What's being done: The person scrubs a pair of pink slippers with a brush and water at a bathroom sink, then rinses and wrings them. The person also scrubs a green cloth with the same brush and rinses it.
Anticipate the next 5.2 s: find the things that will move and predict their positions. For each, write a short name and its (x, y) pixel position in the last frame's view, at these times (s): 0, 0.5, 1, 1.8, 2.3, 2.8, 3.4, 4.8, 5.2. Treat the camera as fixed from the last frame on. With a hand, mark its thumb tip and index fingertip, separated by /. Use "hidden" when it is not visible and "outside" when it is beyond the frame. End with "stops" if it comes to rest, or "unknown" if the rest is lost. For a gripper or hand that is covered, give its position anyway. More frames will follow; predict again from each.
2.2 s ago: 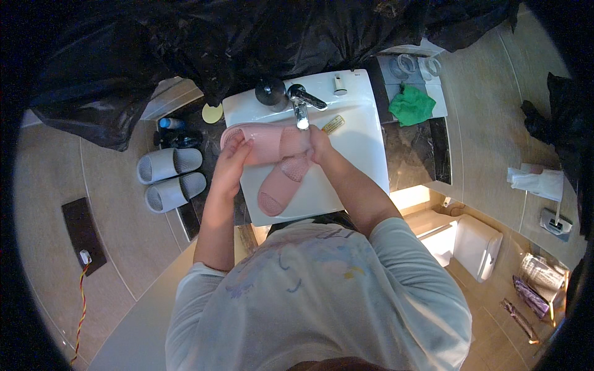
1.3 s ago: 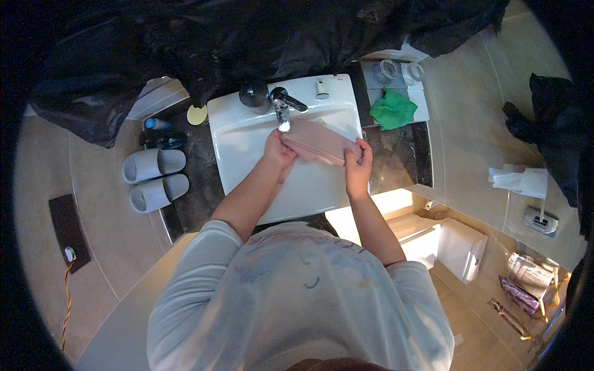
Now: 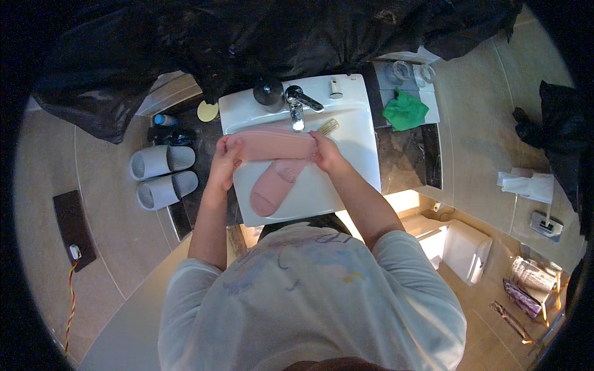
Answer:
pink slipper: (271, 146) (300, 144) (326, 147) (320, 150) (304, 144) (273, 142) (258, 142) (183, 224) (182, 226)
left hand: (238, 139)/(235, 139) (263, 140)/(258, 136) (293, 132)/(289, 131) (286, 129)/(288, 123) (271, 134)/(272, 130) (242, 143)/(234, 137) (280, 166)/(243, 129) (204, 230)/(187, 225) (195, 232)/(183, 226)
right hand: (311, 130)/(302, 133) (337, 134)/(333, 135) (358, 157)/(361, 143) (347, 160)/(353, 147) (337, 143)/(341, 132) (315, 128)/(309, 124) (287, 143)/(273, 145) (197, 214)/(196, 213) (194, 221)/(195, 218)

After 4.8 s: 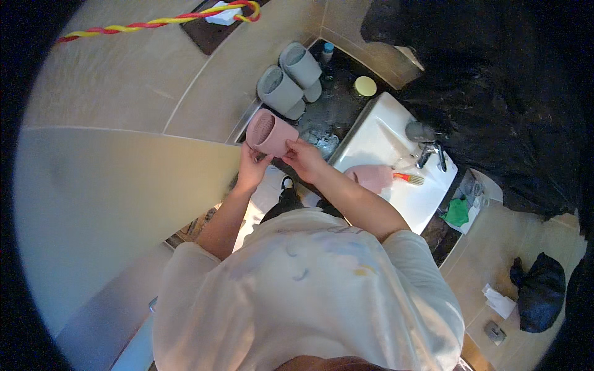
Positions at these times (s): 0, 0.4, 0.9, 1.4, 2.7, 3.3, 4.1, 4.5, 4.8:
pink slipper: (271, 134) (254, 132) stops
gray slipper: (302, 70) (302, 70) (302, 70) (302, 70) (302, 70) (302, 70) (309, 60) stops
gray slipper: (281, 92) (281, 92) (281, 92) (281, 92) (281, 92) (281, 92) (288, 83) stops
dark bottle: (327, 76) (327, 76) (327, 76) (333, 78) hidden hidden (354, 67) stops
left hand: (273, 156)/(261, 138) (254, 149)/(247, 133) (262, 155)/(264, 155) (312, 131)/(310, 127) (325, 103)/(321, 100) (299, 122)/(298, 121) (298, 102)/(302, 98) (303, 105)/(307, 100) (331, 129)/(333, 128)
right hand: (290, 140)/(286, 138) (265, 140)/(266, 138) (269, 144)/(268, 138) (330, 85)/(339, 73) (326, 63)/(325, 54) (323, 73)/(329, 74) (321, 74)/(319, 78) (325, 77)/(319, 81) (344, 121)/(341, 125)

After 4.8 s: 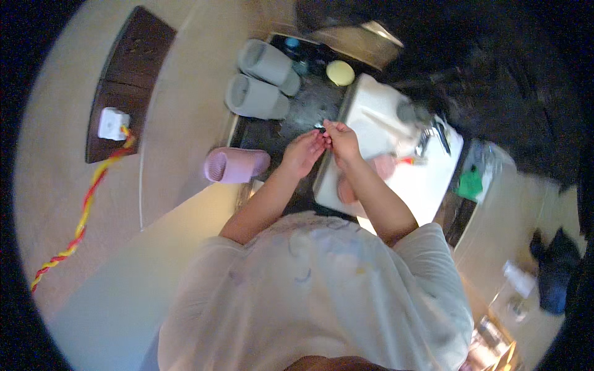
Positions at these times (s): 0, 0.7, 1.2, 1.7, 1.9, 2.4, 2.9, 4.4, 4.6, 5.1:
pink slipper: (369, 175) (389, 174) (412, 162) (416, 165) (407, 155) (416, 163) (418, 174) (403, 155) (398, 152) (396, 149)
left hand: (314, 134)/(317, 130) (362, 154)/(362, 146) (380, 147)/(374, 137) (388, 142)/(385, 133) (378, 139)/(376, 130) (393, 143)/(383, 138) (382, 139)/(373, 133) (373, 132)/(364, 131) (371, 134)/(355, 128) (362, 148)/(360, 127)
right hand: (326, 121)/(324, 126) (377, 166)/(380, 169) (391, 159)/(392, 155) (395, 162)/(395, 156) (404, 152)/(402, 145) (403, 159)/(404, 159) (415, 167)/(415, 163) (420, 161)/(411, 156) (414, 150)/(405, 146) (404, 142)/(401, 134)

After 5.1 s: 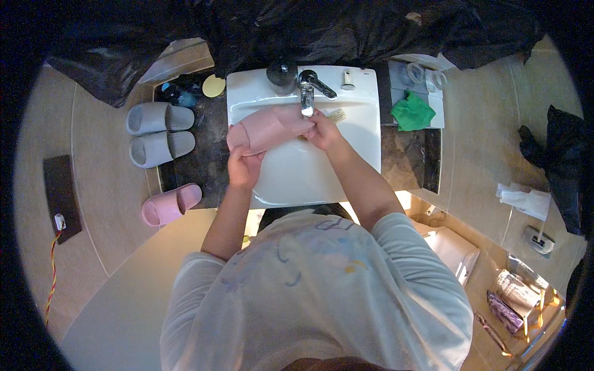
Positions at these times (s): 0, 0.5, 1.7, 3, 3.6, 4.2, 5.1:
pink slipper: (269, 129) (305, 125) (306, 136) (296, 133) (329, 131) (297, 128) (296, 133)
left hand: (247, 144)/(242, 125) (271, 134)/(265, 125) (304, 116)/(312, 117) (290, 125)/(277, 114) (298, 118)/(298, 118) (267, 125)/(268, 120) (268, 138)/(261, 130)
right hand: (307, 112)/(302, 105) (340, 116)/(342, 107) (310, 151)/(311, 134) (319, 122)/(325, 114) (345, 136)/(352, 124) (325, 124)/(320, 120) (333, 114)/(323, 120)

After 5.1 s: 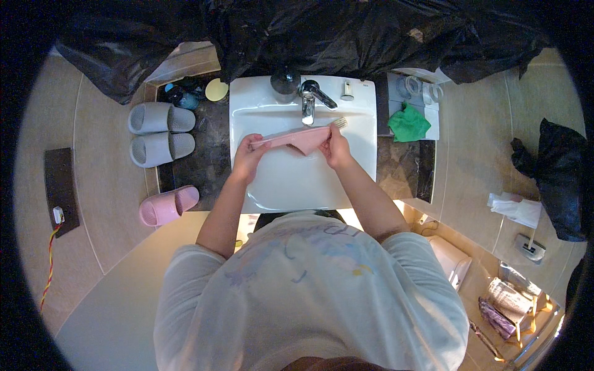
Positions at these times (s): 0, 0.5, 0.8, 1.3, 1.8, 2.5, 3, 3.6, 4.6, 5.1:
pink slipper: (295, 140) (304, 137) (323, 138) (283, 139) (273, 140) (297, 138) (327, 141) (276, 141) (308, 134) (310, 141)
left hand: (267, 144)/(261, 136) (269, 132)/(269, 128) (285, 125)/(292, 129) (249, 129)/(245, 131) (228, 136)/(231, 137) (261, 134)/(261, 128) (289, 119)/(292, 120) (241, 132)/(238, 133) (274, 124)/(273, 129) (276, 118)/(270, 125)
right hand: (332, 124)/(321, 129) (340, 135)/(339, 124) (350, 149)/(353, 130) (321, 127)/(313, 128) (310, 123)/(298, 123) (330, 133)/(329, 123) (354, 149)/(355, 133) (316, 127)/(307, 126) (332, 140)/(334, 134) (340, 135)/(338, 138)

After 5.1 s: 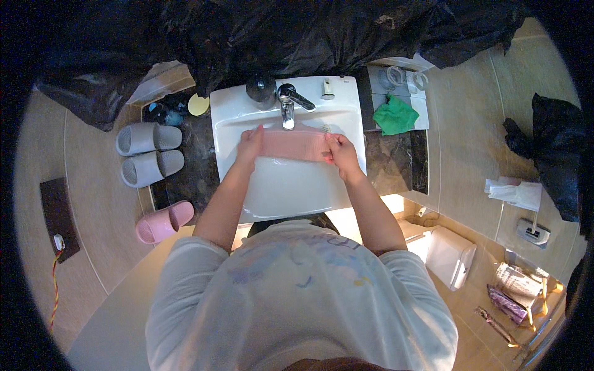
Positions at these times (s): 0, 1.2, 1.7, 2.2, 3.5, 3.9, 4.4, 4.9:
pink slipper: (296, 145) (283, 161) (301, 146) (325, 148) (257, 154) (258, 154) (278, 157) (283, 171)
left hand: (260, 125)/(256, 132) (262, 188)/(262, 169) (265, 131)/(258, 125) (292, 128)/(294, 128) (254, 155)/(241, 134) (256, 154)/(241, 132) (280, 166)/(261, 143) (282, 181)/(262, 163)
right hand: (326, 135)/(325, 138) (306, 139)/(296, 142) (344, 139)/(338, 133) (362, 147)/(359, 137) (314, 130)/(321, 110) (313, 129)/(316, 107) (299, 142)/(287, 156) (295, 148)/(289, 162)

